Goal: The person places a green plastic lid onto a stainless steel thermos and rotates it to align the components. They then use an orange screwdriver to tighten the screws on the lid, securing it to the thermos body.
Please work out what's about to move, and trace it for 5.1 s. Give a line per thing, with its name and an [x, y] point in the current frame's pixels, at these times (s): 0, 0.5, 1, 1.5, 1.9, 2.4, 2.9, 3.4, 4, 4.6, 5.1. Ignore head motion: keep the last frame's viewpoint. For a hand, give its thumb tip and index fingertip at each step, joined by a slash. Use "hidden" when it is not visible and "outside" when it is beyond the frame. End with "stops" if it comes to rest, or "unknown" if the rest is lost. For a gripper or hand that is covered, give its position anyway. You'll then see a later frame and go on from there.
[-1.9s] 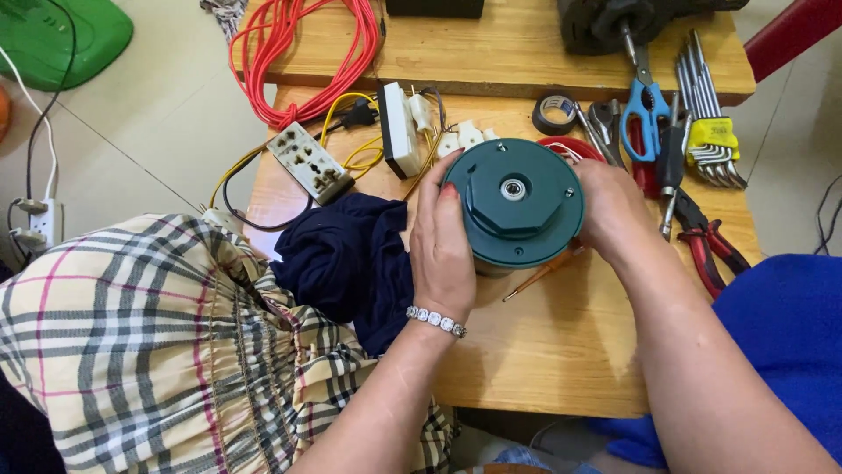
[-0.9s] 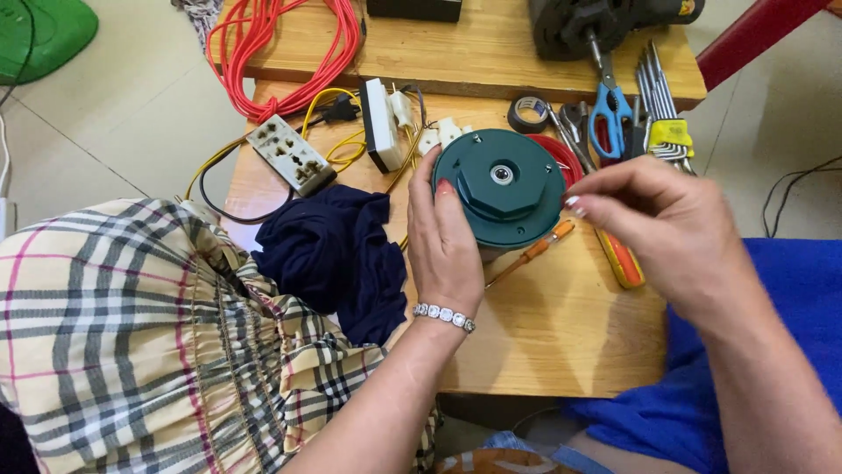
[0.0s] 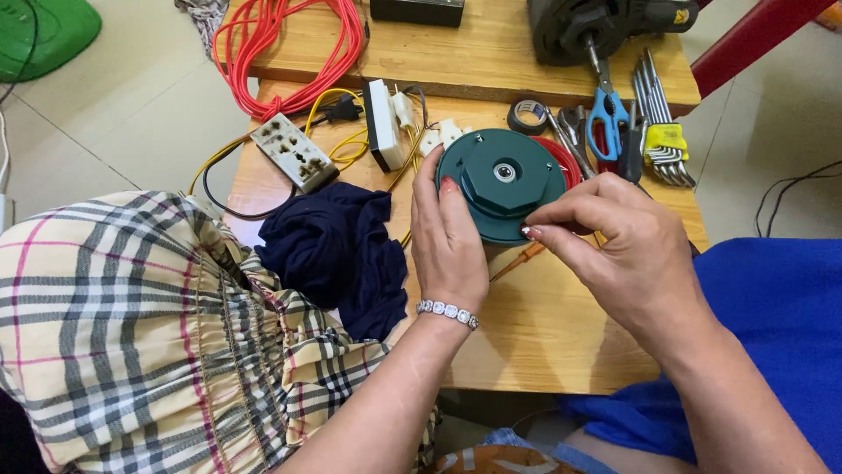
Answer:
steel thermos with green lid: [503, 187] [504, 187] [506, 190] [506, 190] [500, 185] [503, 186] [501, 187] [501, 185] [501, 185] [503, 188] [514, 207]
orange screwdriver: [522, 257] [522, 257] [522, 257] [522, 257] [522, 257] [522, 257] [522, 257] [522, 257] [522, 257] [522, 257] [565, 269]
small silver screw: [525, 228] [527, 227] [518, 235] [519, 232] [522, 226] [524, 222] [526, 223] [526, 222] [526, 225] [495, 245] [495, 245]
left hand: [448, 188]/[440, 151] [447, 187]/[442, 151] [451, 189]/[444, 149] [451, 188]/[443, 149] [444, 185]/[439, 150] [449, 188]/[441, 154] [448, 187]/[440, 154] [448, 186]/[441, 152] [448, 187]/[440, 153] [449, 170]/[455, 127] [464, 174]/[487, 134]
right hand: [541, 236]/[535, 223] [543, 233]/[539, 222] [533, 239]/[534, 230] [534, 238]/[548, 224] [540, 237]/[549, 223] [535, 225]/[547, 224] [542, 222]/[544, 223] [548, 214]/[547, 219] [544, 229]/[548, 223] [550, 261]/[557, 262] [571, 234]/[568, 246]

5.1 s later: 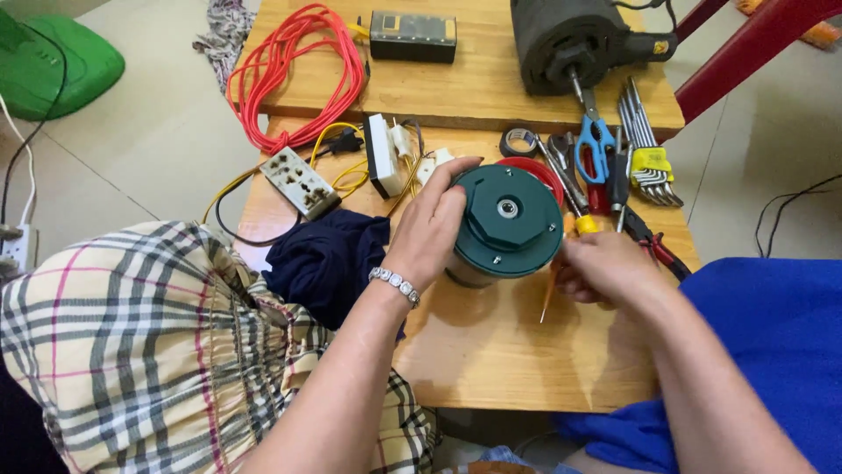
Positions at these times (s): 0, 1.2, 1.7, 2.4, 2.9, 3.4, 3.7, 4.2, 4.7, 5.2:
steel thermos with green lid: [505, 221] [496, 223] [497, 225] [497, 226] [497, 226] [493, 227] stops
orange screwdriver: [553, 279] [484, 110] [478, 112] [471, 115] [468, 117] [455, 115] [454, 107] [444, 112] [454, 108] [455, 103]
left hand: [457, 191]/[478, 153] [435, 183]/[472, 163] [436, 186]/[472, 165] [435, 187]/[472, 166] [435, 188]/[472, 166] [433, 188]/[470, 167] [428, 179]/[454, 156] [466, 217]/[443, 190] [457, 219]/[440, 198] [441, 217]/[442, 195]
right hand: [564, 246]/[563, 258] [514, 125]/[519, 100] [504, 128]/[505, 102] [499, 132]/[501, 102] [498, 135]/[497, 103] [476, 146]/[489, 112] [467, 154]/[477, 118] [452, 160]/[472, 128] [461, 156]/[479, 119] [462, 150]/[480, 114]

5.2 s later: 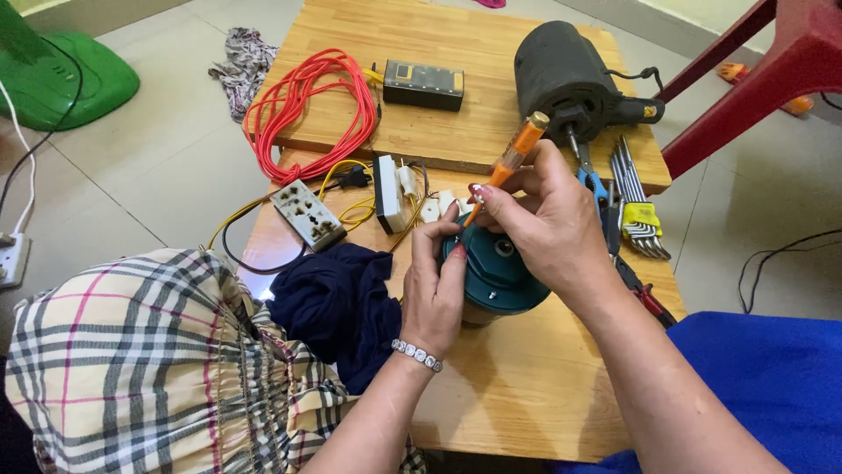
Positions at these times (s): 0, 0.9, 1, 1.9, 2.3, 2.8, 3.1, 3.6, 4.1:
left hand: [456, 252]/[458, 231] [453, 254]/[457, 236] [453, 253]/[457, 236] [465, 248]/[466, 240] [443, 240]/[458, 239] [460, 243]/[461, 239] [470, 246]/[466, 245] [448, 240]/[460, 236] [445, 237]/[458, 236]
right hand: [484, 193]/[502, 161] [487, 198]/[503, 166] [489, 198]/[502, 166] [476, 200]/[496, 172] [479, 198]/[482, 175] [467, 200]/[486, 177] [469, 199]/[493, 178] [488, 187]/[502, 175] [483, 193]/[497, 179]

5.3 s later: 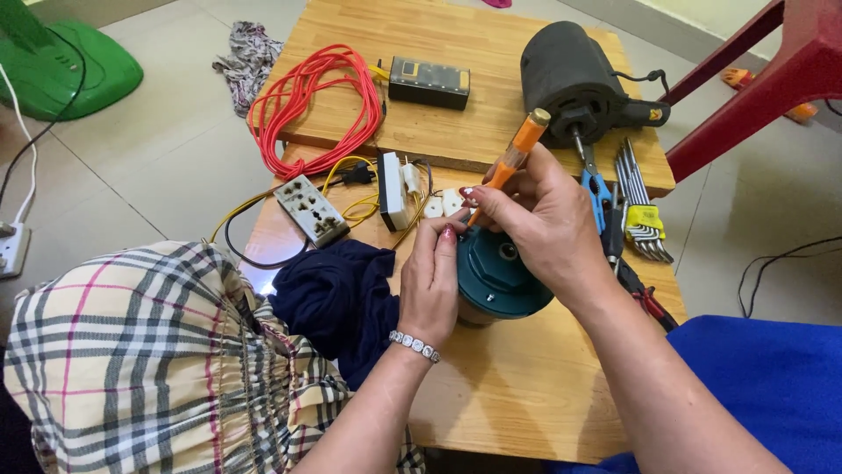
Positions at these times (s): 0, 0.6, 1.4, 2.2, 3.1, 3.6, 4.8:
orange screwdriver: [508, 167] [505, 166] [508, 168] [531, 165] [531, 164] [528, 161] [513, 170]
left hand: [447, 234]/[461, 234] [460, 238]/[467, 226] [473, 243]/[473, 226] [470, 244]/[477, 228] [462, 252]/[468, 232] [459, 243]/[464, 226] [457, 253]/[457, 232]
right hand: [476, 196]/[490, 172] [473, 195]/[488, 167] [479, 196]/[492, 169] [502, 185]/[516, 171] [503, 185]/[512, 171] [497, 182]/[508, 169] [487, 193]/[497, 172]

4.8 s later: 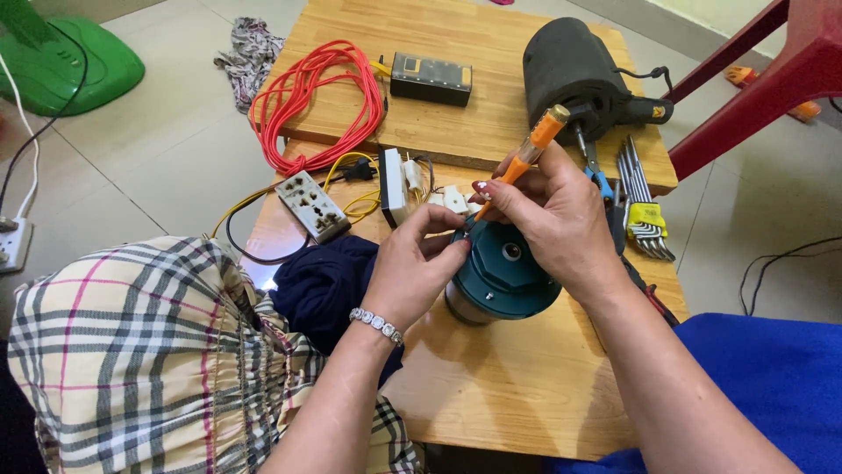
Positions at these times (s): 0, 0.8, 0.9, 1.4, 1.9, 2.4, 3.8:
orange screwdriver: [517, 166] [508, 163] [508, 164] [506, 161] [498, 164] [497, 161] [504, 154]
right hand: [491, 190]/[501, 168] [476, 191]/[494, 163] [474, 190]/[492, 164] [492, 175]/[489, 125] [485, 182]/[486, 152] [492, 182]/[483, 135] [504, 167]/[505, 135]

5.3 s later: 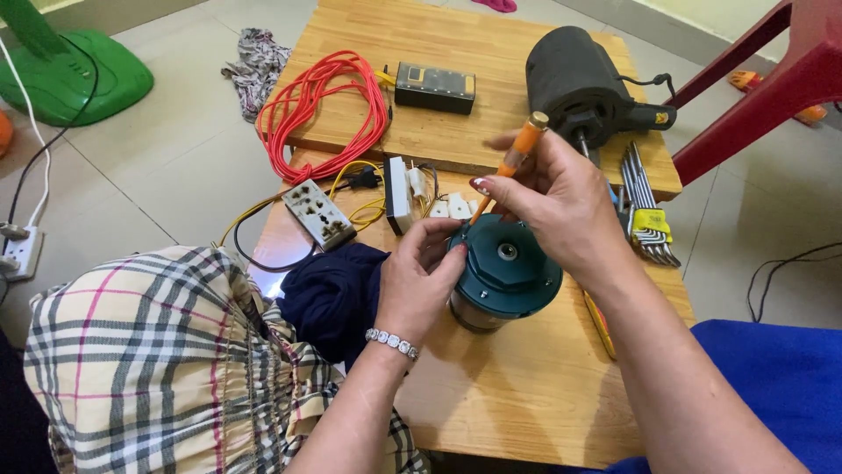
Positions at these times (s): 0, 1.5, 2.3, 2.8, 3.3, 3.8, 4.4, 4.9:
orange screwdriver: [508, 167] [602, 155] [572, 185] [527, 169] [554, 161] [550, 159] [542, 155] [533, 158]
left hand: [462, 254]/[459, 229] [460, 250]/[463, 214] [458, 235]/[463, 214] [455, 234]/[469, 219] [461, 232]/[466, 220] [463, 225]/[464, 214] [458, 221]/[469, 215] [458, 221]/[472, 216]
right hand: [484, 185]/[492, 147] [566, 153]/[573, 140] [555, 169]/[559, 163] [508, 162]/[506, 157] [549, 143]/[533, 145] [536, 149]/[524, 143] [518, 153]/[508, 144] [508, 159]/[503, 150]

